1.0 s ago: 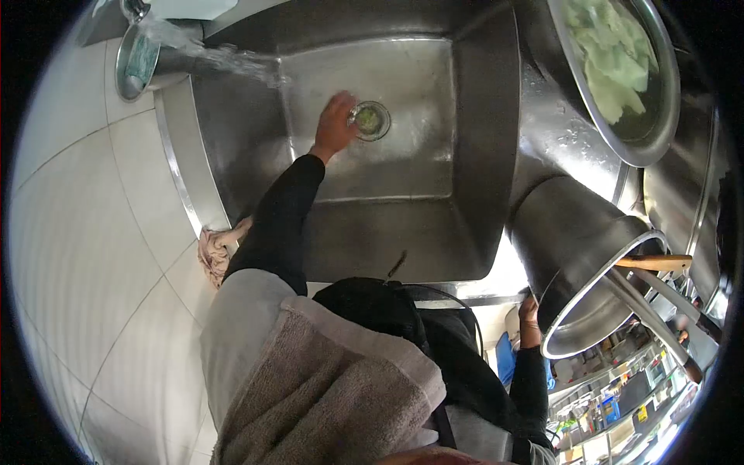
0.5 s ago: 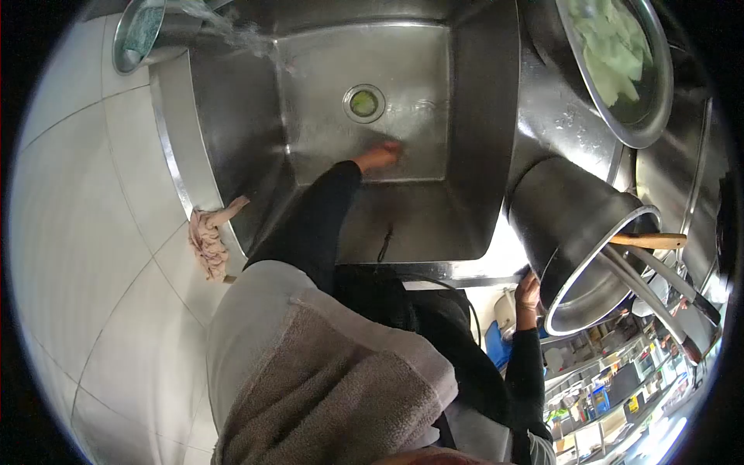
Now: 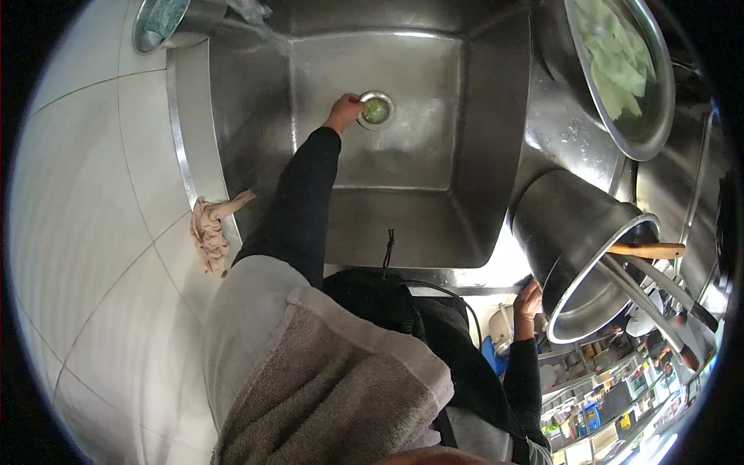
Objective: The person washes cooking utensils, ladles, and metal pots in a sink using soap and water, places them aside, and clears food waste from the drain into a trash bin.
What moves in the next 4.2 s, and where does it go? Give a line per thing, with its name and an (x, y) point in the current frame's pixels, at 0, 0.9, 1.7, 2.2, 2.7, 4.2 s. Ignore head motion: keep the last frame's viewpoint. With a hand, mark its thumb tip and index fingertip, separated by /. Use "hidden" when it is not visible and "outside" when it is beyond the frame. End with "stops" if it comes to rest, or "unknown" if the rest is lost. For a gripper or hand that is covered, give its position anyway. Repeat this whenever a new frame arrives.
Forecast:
round metal sink strainer: (374, 110) (292, 313) (294, 326) (297, 342) (294, 26) (487, 299)
left hand: (363, 107)/(360, 101) (293, 330)/(291, 327) (355, 267)/(347, 266) (316, 359)/(302, 356) (292, 14)/(283, 6) (552, 294)/(545, 251)
right hand: (531, 282)/(537, 275) (526, 286)/(533, 282) (535, 295)/(535, 288) (553, 300)/(553, 297) (531, 327)/(528, 326) (586, 318)/(572, 314)

